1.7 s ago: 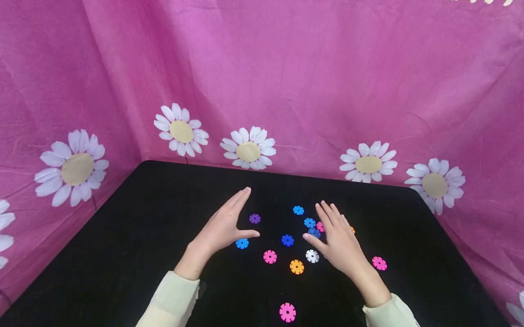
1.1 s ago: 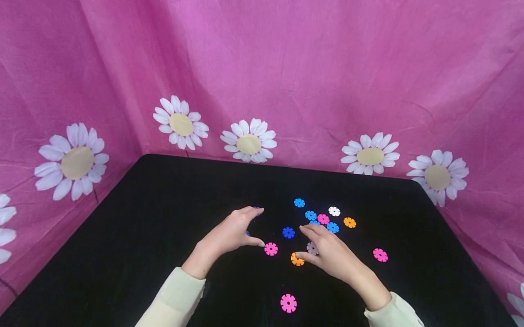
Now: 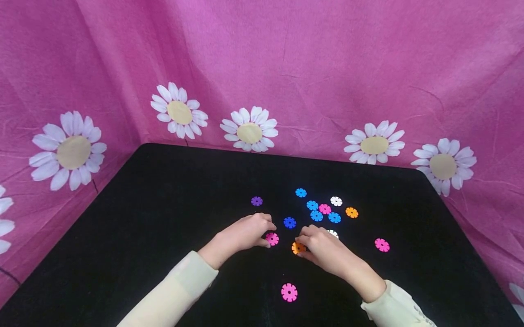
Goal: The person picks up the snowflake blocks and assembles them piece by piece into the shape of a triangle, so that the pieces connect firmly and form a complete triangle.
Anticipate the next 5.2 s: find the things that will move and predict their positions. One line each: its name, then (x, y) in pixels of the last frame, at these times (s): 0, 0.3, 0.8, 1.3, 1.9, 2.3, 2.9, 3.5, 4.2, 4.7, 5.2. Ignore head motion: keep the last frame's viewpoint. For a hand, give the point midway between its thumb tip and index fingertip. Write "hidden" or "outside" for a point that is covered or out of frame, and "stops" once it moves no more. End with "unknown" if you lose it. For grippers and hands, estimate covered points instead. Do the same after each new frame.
pink snowflake block: (272, 239) (272, 239) (270, 239) (271, 238) (269, 226) (274, 230) (278, 235) (279, 236) (279, 234) (277, 233) (273, 235)
orange-yellow snowflake block: (298, 248) (298, 248) (298, 249) (300, 250) (298, 234) (297, 235) (293, 238) (291, 238) (290, 235) (290, 236) (285, 238)
left hand: (276, 237) (275, 239) (273, 239) (274, 235) (271, 225) (275, 228) (279, 233) (282, 235) (282, 234) (282, 235) (289, 237)
right hand: (299, 247) (299, 248) (298, 248) (301, 248) (299, 235) (300, 233) (297, 234) (294, 234) (292, 230) (292, 231) (288, 233)

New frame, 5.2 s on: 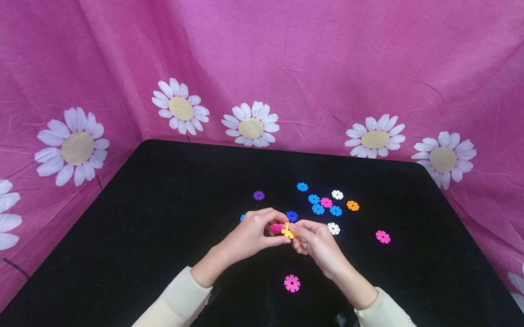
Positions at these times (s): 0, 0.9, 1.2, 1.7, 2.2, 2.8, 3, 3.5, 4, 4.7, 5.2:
pink snowflake block: (276, 228) (270, 224) (269, 223) (269, 222) (268, 221) (269, 219) (270, 220) stops
orange-yellow snowflake block: (288, 231) (283, 225) (282, 225) (282, 224) stops
white snowflake block: hidden (316, 230) (316, 230) (315, 232) (310, 221) (300, 223) (298, 223) stops
left hand: (292, 230) (286, 225) (285, 224) (284, 223) (284, 222) stops
right hand: (291, 226) (319, 219) (317, 227) (316, 229) (313, 219) (304, 222) (303, 222) (302, 222) stops

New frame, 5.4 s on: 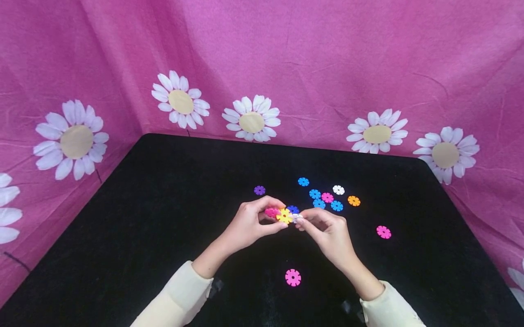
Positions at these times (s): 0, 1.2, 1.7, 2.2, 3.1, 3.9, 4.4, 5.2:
pink snowflake block: (272, 213) (262, 211) stops
orange-yellow snowflake block: (284, 216) (272, 213) stops
white snowflake block: (296, 218) (285, 213) (283, 211) (283, 213) (286, 214) (286, 213) (287, 213) (283, 213)
pink snowflake block: (293, 277) (293, 277) (293, 277) (306, 223) (300, 216) (297, 215) stops
right hand: (300, 218) (287, 267) (292, 273) (307, 222) (301, 214) (297, 213) (297, 213) (308, 212)

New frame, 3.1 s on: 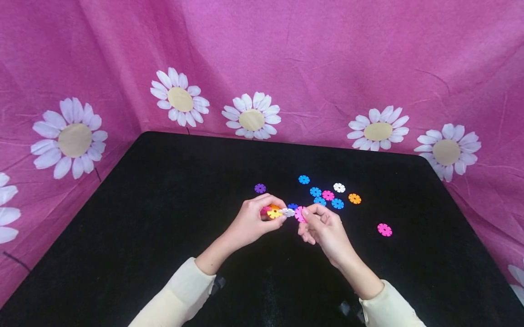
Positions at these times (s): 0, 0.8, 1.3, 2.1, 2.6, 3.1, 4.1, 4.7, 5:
white snowflake block: (335, 221) (335, 221) (335, 221) (335, 221) (335, 221) (334, 224) (310, 216) stops
right hand: (303, 213) (298, 212) (298, 212) (309, 211) (332, 218) (334, 220) (313, 216) stops

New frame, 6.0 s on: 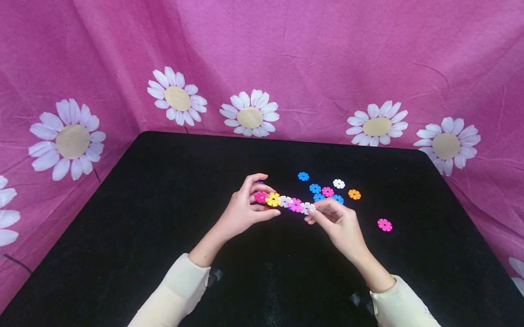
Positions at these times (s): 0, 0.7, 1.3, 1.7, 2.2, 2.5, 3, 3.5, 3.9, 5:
pink snowflake block: (261, 197) (255, 192) (241, 186) (236, 183) (237, 182) (238, 182) (243, 181) (247, 182) (248, 182) (253, 180)
orange-yellow snowflake block: (273, 199) (267, 195) (252, 189) (247, 186) (248, 187) (249, 186) (253, 186) (258, 187) (259, 187) (264, 188)
white snowflake block: (284, 202) (279, 199) (264, 193) (258, 191) (259, 192) (260, 191) (264, 191) (268, 193) (269, 193) (273, 195)
pink snowflake block: (296, 205) (290, 204) (274, 198) (268, 197) (269, 198) (269, 198) (273, 199) (277, 201) (278, 202) (281, 203)
white snowflake block: (308, 208) (301, 207) (285, 203) (279, 202) (280, 204) (280, 203) (284, 205) (288, 207) stops
left hand: (276, 193) (298, 209) (287, 203) (280, 202) (281, 204) (282, 204) (286, 205) (289, 208) stops
right hand: (310, 210) (305, 209) (307, 200) (299, 202) (294, 207) (292, 209) (304, 202) (309, 201) (306, 204) (301, 206)

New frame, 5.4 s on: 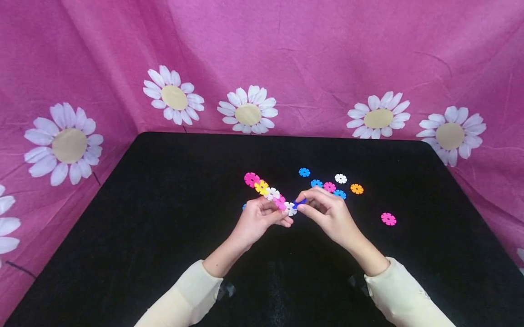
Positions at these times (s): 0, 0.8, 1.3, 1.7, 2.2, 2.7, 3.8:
pink snowflake block: (251, 180) (248, 179) (234, 175) (232, 174) (232, 175) (236, 175) (242, 173)
orange-yellow snowflake block: (261, 186) (259, 186) (245, 181) (242, 180) (242, 180) (246, 181) (252, 180)
white snowflake block: (272, 193) (269, 192) (256, 185) (254, 185) (254, 185) (258, 186) (262, 187)
pink snowflake block: (280, 203) (277, 200) (265, 191) (263, 191) (263, 191) (267, 193) (269, 195)
white snowflake block: (290, 209) (286, 206) (276, 197) (275, 196) (274, 195) (277, 199) (278, 201)
dark blue snowflake block: (300, 203) (295, 201) (283, 191) (281, 190) (281, 189) (285, 192) (286, 198)
light blue snowflake block: hidden hidden hidden (318, 192) (320, 192) (311, 187) (296, 192)
left hand: (291, 208) (288, 207) (278, 200) (276, 198) (276, 198) (279, 201) (282, 200)
right hand: (299, 203) (300, 196) (303, 184) (315, 190) (320, 191) (314, 184) (299, 191)

